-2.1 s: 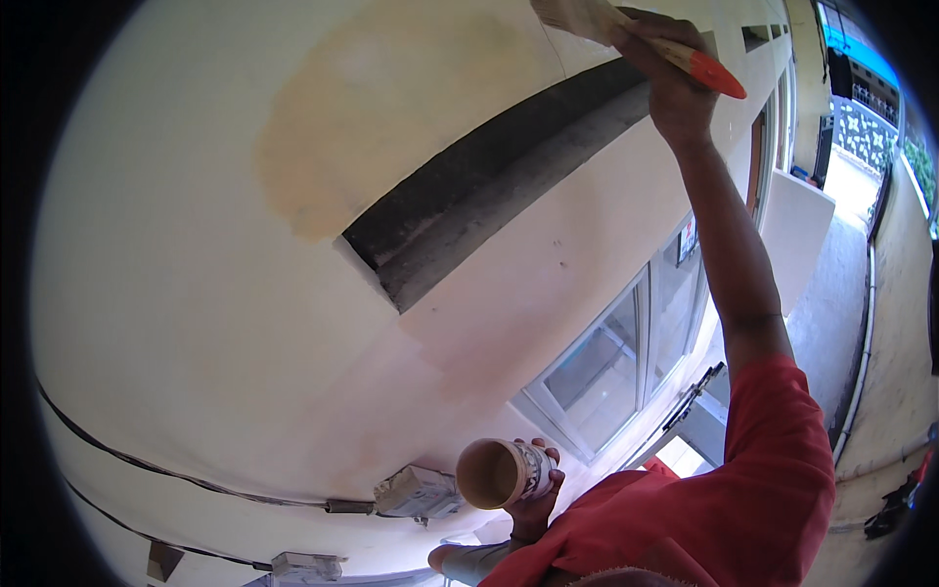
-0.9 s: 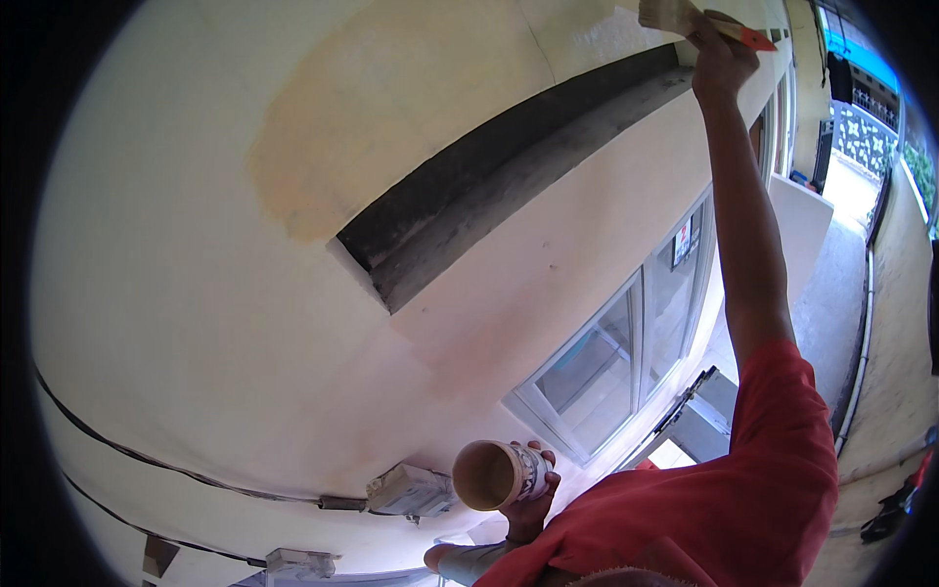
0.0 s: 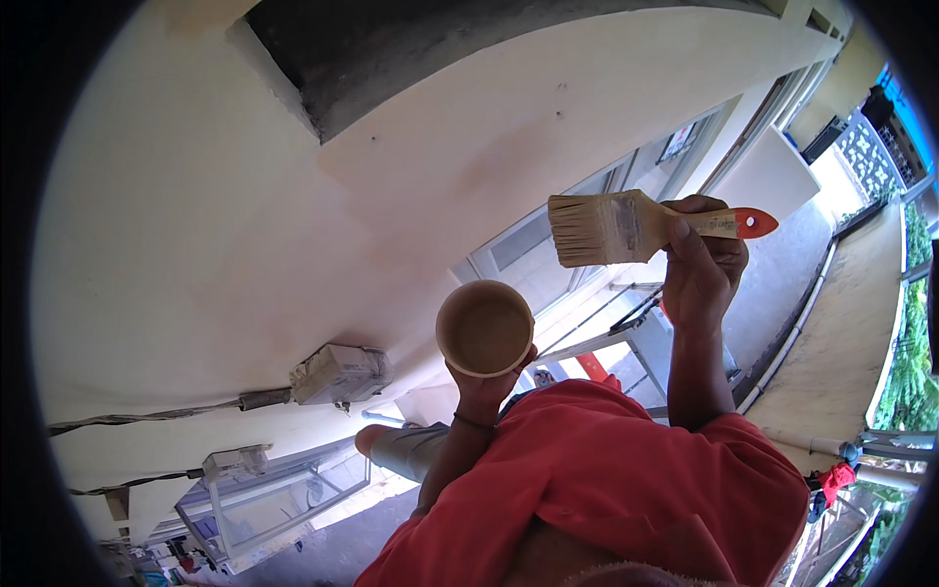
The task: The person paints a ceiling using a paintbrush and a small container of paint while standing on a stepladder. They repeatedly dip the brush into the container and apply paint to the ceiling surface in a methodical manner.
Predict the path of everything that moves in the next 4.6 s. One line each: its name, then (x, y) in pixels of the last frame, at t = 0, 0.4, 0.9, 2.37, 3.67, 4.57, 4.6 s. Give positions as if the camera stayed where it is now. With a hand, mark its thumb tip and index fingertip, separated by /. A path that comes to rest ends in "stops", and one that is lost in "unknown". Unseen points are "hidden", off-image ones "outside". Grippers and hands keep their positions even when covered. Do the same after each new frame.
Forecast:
paintbrush with orange-tipped wooden handle: (657, 226) (674, 188) (604, 239) (521, 302) (551, 291) hidden hidden
small round paint container: (486, 330) (474, 341) (464, 349) (514, 318) (507, 312) (478, 317) (478, 316)
left hand: (445, 330)/(490, 301) (446, 345)/(482, 314) (440, 351)/(473, 321) (458, 315)/(498, 289) (454, 312)/(495, 284) (440, 326)/(475, 294) (439, 327)/(473, 296)
right hand: (680, 221)/(682, 202) (699, 188)/(693, 176) (626, 233)/(628, 214) (512, 320)/(509, 294) (533, 312)/(539, 287) unknown

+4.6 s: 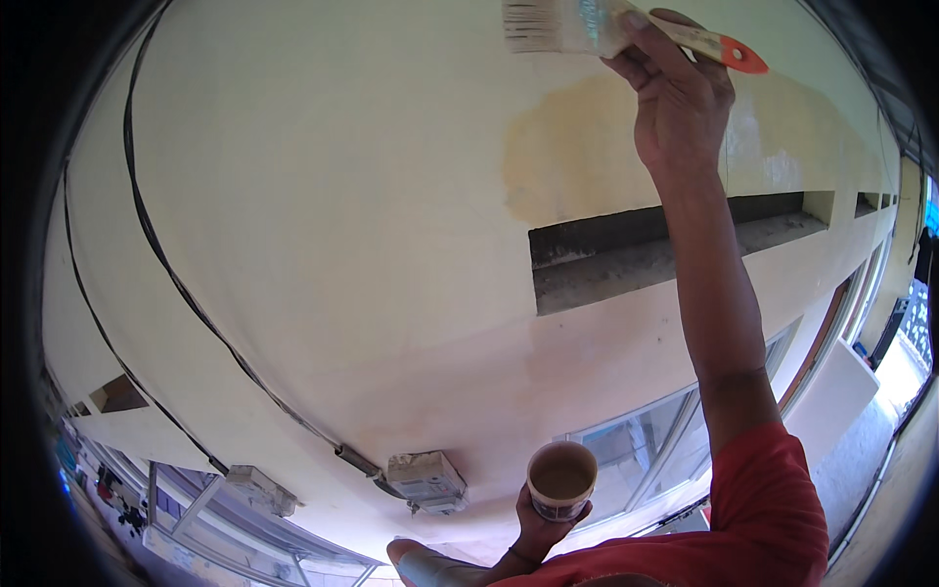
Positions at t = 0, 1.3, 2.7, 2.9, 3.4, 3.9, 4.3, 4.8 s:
paintbrush with orange-tipped wooden handle: (631, 26) (653, 23) (677, 47) (574, 62) (657, 61) (740, 60) (575, 216) (541, 102)
small round paint container: (560, 478) (542, 485) (534, 485) (541, 483) stops
right hand: (645, 27)/(651, 16) (656, 16)/(668, 12) (661, 45)/(668, 34) (539, 78)/(549, 61) (648, 47)/(654, 36) (729, 51)/(739, 47) (560, 234)/(550, 215) (533, 94)/(528, 92)

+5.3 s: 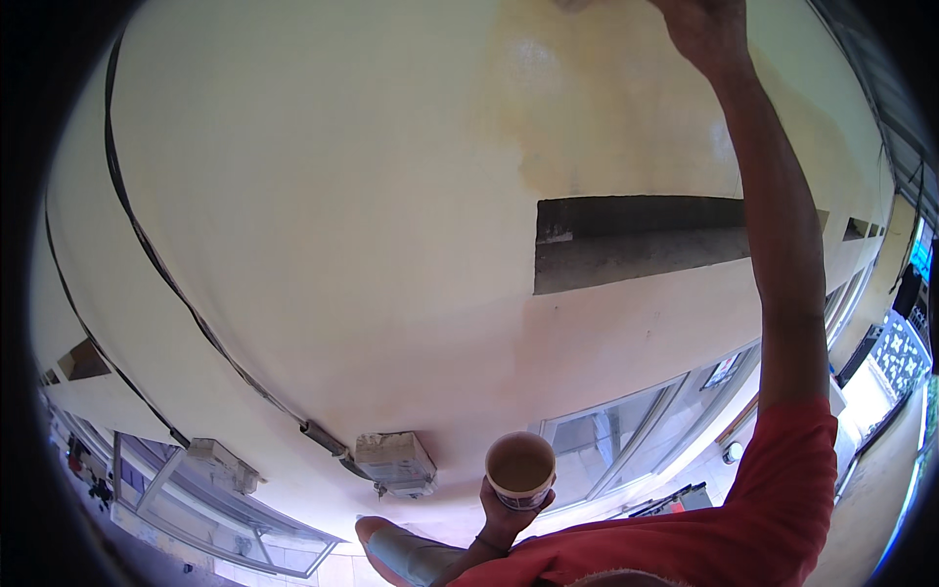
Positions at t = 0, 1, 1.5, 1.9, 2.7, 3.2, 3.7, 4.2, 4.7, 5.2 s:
paintbrush with orange-tipped wooden handle: (575, 4) (684, 188) (733, 193) (690, 178) (825, 101) (781, 82) (766, 67) (762, 111) (714, 258) (588, 422)
small round paint container: (521, 470) (512, 478) (499, 481) (505, 479) (503, 471) (510, 466) (507, 470) (512, 482) stops
left hand: (493, 467)/(527, 453) (483, 475)/(519, 459) (473, 477)/(510, 463) (482, 475)/(520, 463) (481, 468)/(518, 457) (485, 465)/(522, 454) (487, 469)/(526, 457) (491, 476)/(531, 467) (494, 479)/(531, 466) (480, 483)/(512, 467)
right hand: outside (654, 184)/(680, 183) (728, 188)/(741, 187) (669, 171)/(686, 163) (822, 95)/(822, 97) (811, 68)/(812, 65) (773, 39)/(780, 46) (777, 108)/(777, 100) (709, 264)/(724, 257) (584, 424)/(590, 406)

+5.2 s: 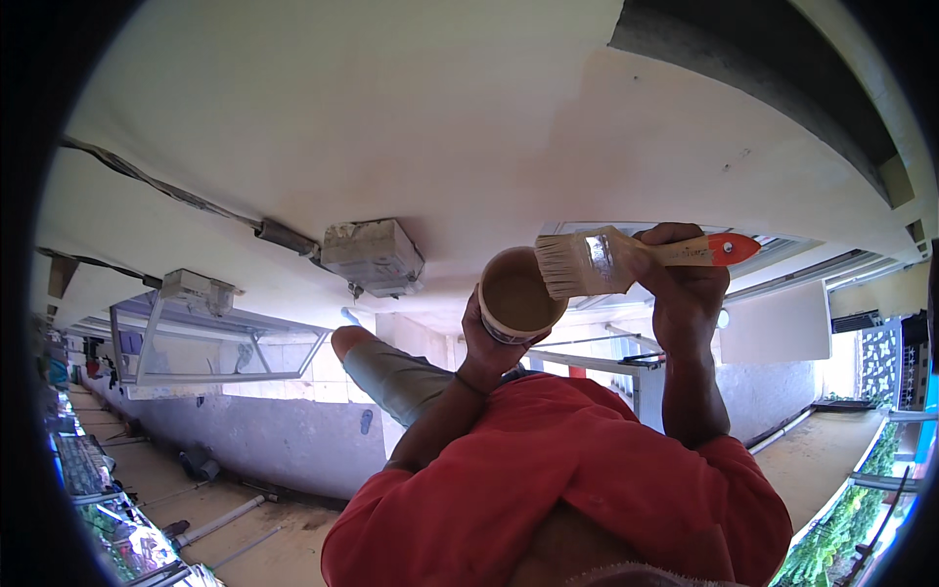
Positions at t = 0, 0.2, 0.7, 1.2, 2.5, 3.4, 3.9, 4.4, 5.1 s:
paintbrush with orange-tipped wooden handle: (640, 257) (619, 264) (560, 286) (542, 281) (575, 280) outside (570, 150) (631, 83) (609, 116)
small round paint container: (521, 296) (524, 296) (525, 297) (526, 301) (514, 298) (474, 290) (476, 293) (486, 301) (478, 305)
left hand: (478, 285)/(519, 271) (475, 284)/(519, 268) (471, 283)/(516, 268) (473, 283)/(514, 269) (468, 284)/(511, 270) (442, 290)/(477, 268) (442, 290)/(476, 268) (455, 296)/(488, 273) (455, 304)/(483, 277)
right hand: (635, 258)/(648, 236) (620, 261)/(625, 240) (542, 289)/(549, 274) (525, 294)/(531, 278) (575, 277)/(580, 269) (739, 8)/(782, 8) (569, 178)/(562, 164) (628, 127)/(619, 110) (618, 143)/(614, 136)

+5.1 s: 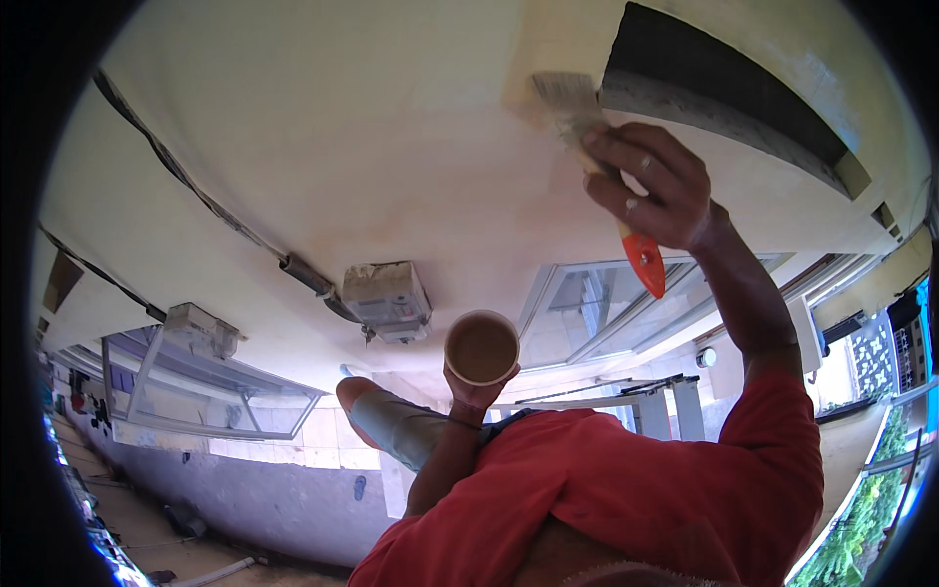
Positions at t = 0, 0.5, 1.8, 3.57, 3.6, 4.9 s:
paintbrush with orange-tipped wooden handle: (596, 158) (674, 118) (651, 147) hidden hidden hidden
small round paint container: (481, 349) (482, 353) (461, 376) (458, 364) (458, 359) (451, 355)
left hand: (460, 349)/(484, 324) (450, 345)/(482, 325) (433, 367)/(468, 344) (428, 352)/(460, 329) (426, 349)/(459, 327) (422, 350)/(451, 329)
right hand: (603, 179)/(601, 172) (662, 135)/(692, 122) (614, 148)/(622, 140) unknown

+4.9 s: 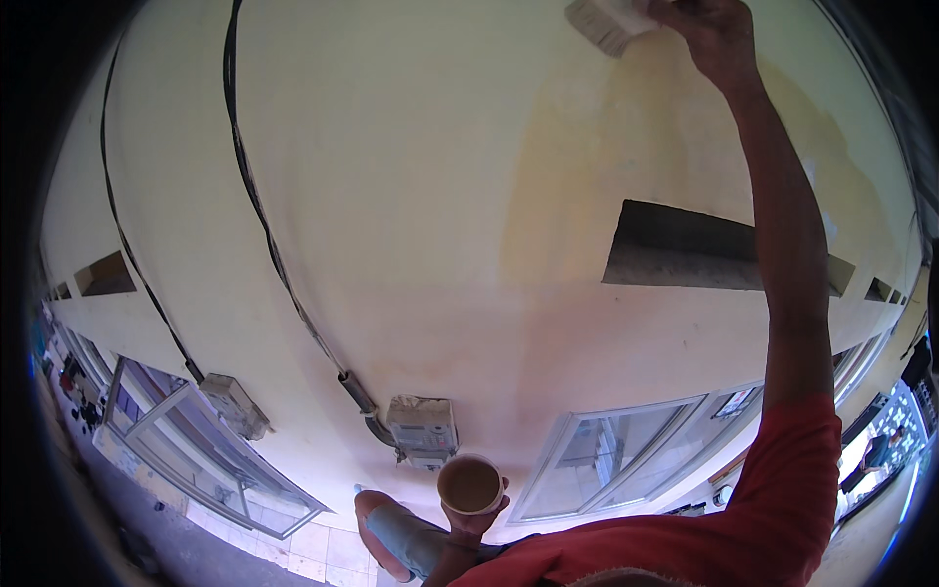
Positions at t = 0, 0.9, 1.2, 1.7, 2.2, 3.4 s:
paintbrush with orange-tipped wooden handle: (643, 9) outside outside outside outside (683, 464)
small round paint container: (469, 486) (475, 482) (477, 478) (472, 480) (469, 485) (494, 488)
left hand: (443, 478)/(473, 463) (448, 473)/(480, 459) (451, 468)/(484, 457) (445, 467)/(480, 456) (445, 469)/(478, 459) (497, 475)/(527, 466)
right hand: outside outside outside (710, 1)/outside outside (687, 461)/(689, 459)

